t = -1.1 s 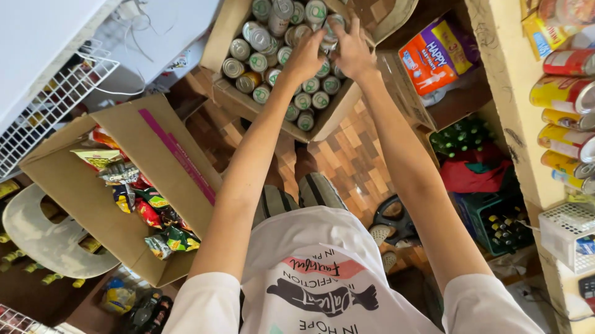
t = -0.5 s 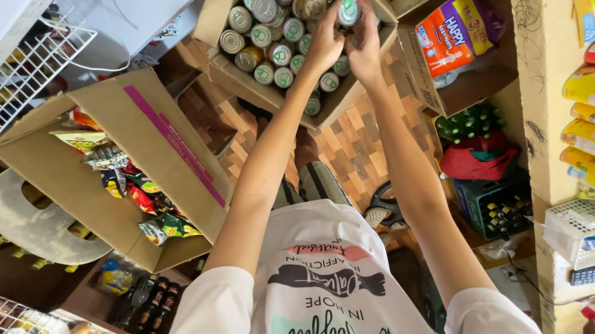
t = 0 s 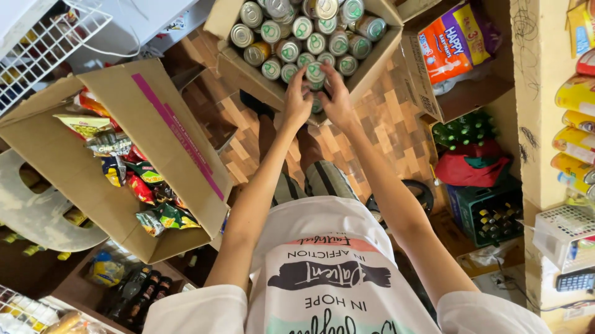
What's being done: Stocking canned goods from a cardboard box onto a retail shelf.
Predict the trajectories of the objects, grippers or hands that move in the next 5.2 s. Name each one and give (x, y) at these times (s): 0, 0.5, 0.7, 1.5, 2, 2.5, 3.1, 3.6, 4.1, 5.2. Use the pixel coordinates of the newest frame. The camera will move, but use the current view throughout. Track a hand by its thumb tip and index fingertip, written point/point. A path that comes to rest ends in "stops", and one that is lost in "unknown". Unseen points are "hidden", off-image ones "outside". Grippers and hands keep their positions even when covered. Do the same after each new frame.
white Century tuna can with green lid: (315, 73) (307, 65) (309, 67) (304, 145) (306, 172) (308, 178) (229, 214) outside hidden hidden
left hand: (310, 94)/(306, 63) (299, 86)/(295, 58) (308, 79)/(297, 59) (301, 155)/(293, 132) (304, 185)/(290, 148) (307, 196)/(292, 156) (231, 240)/(196, 186) outside unknown
right hand: (320, 96)/(320, 63) (313, 91)/(319, 57) (313, 85)/(321, 58) (316, 162)/(314, 136) (313, 194)/(315, 160) (315, 197)/(317, 166) (244, 237)/(234, 198) outside unknown

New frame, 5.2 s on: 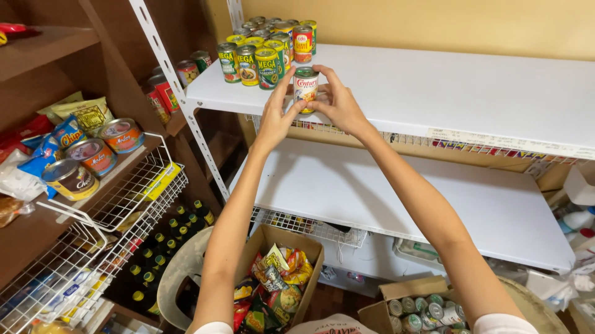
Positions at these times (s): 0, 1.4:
left hand: (305, 102)/(292, 66) (309, 105)/(311, 89)
right hand: (308, 103)/(313, 67) (321, 97)/(307, 77)

